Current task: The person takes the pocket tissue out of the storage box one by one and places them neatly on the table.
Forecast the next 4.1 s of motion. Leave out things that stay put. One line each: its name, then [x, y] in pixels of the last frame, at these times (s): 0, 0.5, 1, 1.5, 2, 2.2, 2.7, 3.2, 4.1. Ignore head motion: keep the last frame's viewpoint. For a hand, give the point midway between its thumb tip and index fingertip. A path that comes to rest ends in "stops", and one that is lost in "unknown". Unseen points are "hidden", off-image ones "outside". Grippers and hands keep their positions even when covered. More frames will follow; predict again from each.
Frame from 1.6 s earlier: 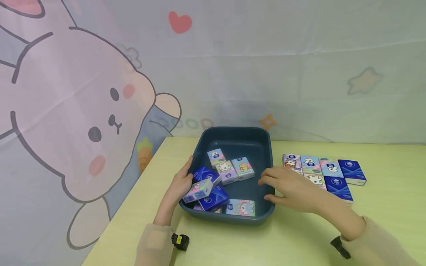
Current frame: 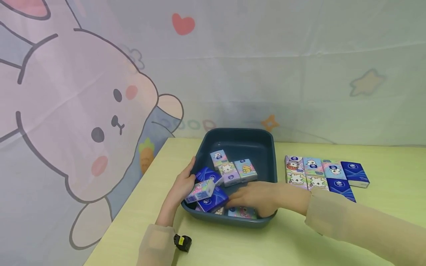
blue and pink tissue pack with white cartoon animal: [242, 211] [241, 210] [245, 209] [246, 196] [262, 187] [271, 183] [293, 181] [320, 178] [363, 185]
right hand: [239, 203] [239, 205] [244, 201] [242, 191] [255, 184] [262, 181] [281, 177] [307, 175] [349, 184]

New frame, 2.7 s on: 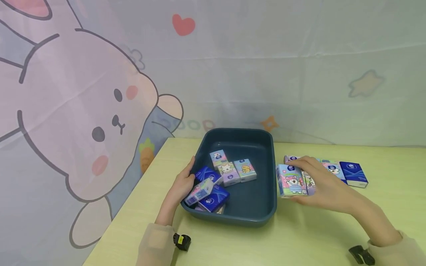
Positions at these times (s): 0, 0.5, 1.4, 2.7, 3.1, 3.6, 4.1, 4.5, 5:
blue and pink tissue pack with white cartoon animal: [292, 181] [319, 178] [362, 184] [365, 191] stops
right hand: [281, 177] [306, 175] [348, 183] [351, 189] [349, 190] [349, 190] [348, 191] [346, 188] [329, 177]

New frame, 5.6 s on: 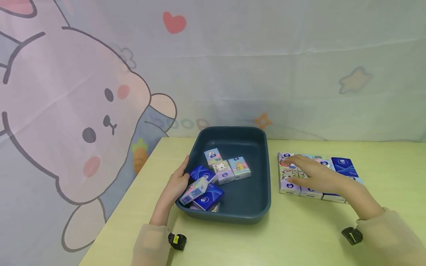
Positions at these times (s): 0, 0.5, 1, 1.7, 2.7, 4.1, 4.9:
light blue tissue pack with yellow duck: [240, 168] [240, 168] [240, 168] [238, 169] [243, 171] [269, 183] [288, 191]
right hand: [279, 167] [254, 164] [238, 164] [234, 165] [236, 168] [259, 180] [277, 188]

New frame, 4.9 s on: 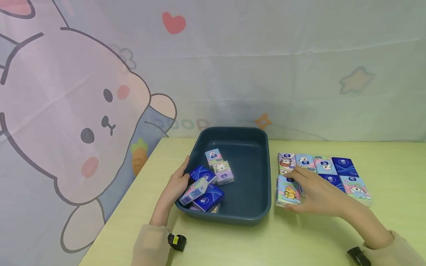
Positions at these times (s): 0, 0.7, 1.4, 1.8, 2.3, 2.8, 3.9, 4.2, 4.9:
light blue tissue pack with yellow duck: [288, 191] [292, 198] [292, 203] [291, 204] [291, 204] [288, 207] stops
right hand: [277, 188] [281, 194] [283, 198] [283, 200] [282, 201] [280, 199] [254, 174] [244, 170] unknown

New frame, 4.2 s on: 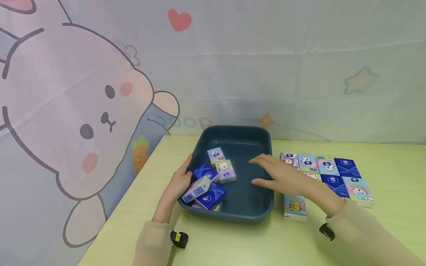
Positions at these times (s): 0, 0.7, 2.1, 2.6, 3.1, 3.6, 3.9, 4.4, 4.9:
lavender tissue pack with white cartoon cat: [226, 171] [226, 171] [227, 174] [230, 176] [241, 172] [250, 175] [258, 178] [267, 181] [292, 186]

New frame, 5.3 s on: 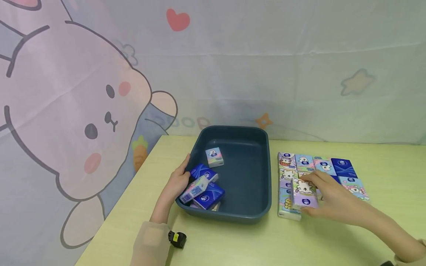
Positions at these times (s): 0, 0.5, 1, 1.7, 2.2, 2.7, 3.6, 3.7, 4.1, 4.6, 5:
lavender tissue pack with white cartoon cat: [305, 194] [314, 201] [314, 206] [314, 207] [313, 207] [312, 204] stops
right hand: [294, 190] [302, 197] [302, 201] [301, 203] [300, 202] [292, 193] [234, 178] [228, 178] [208, 180] [199, 178] [197, 180]

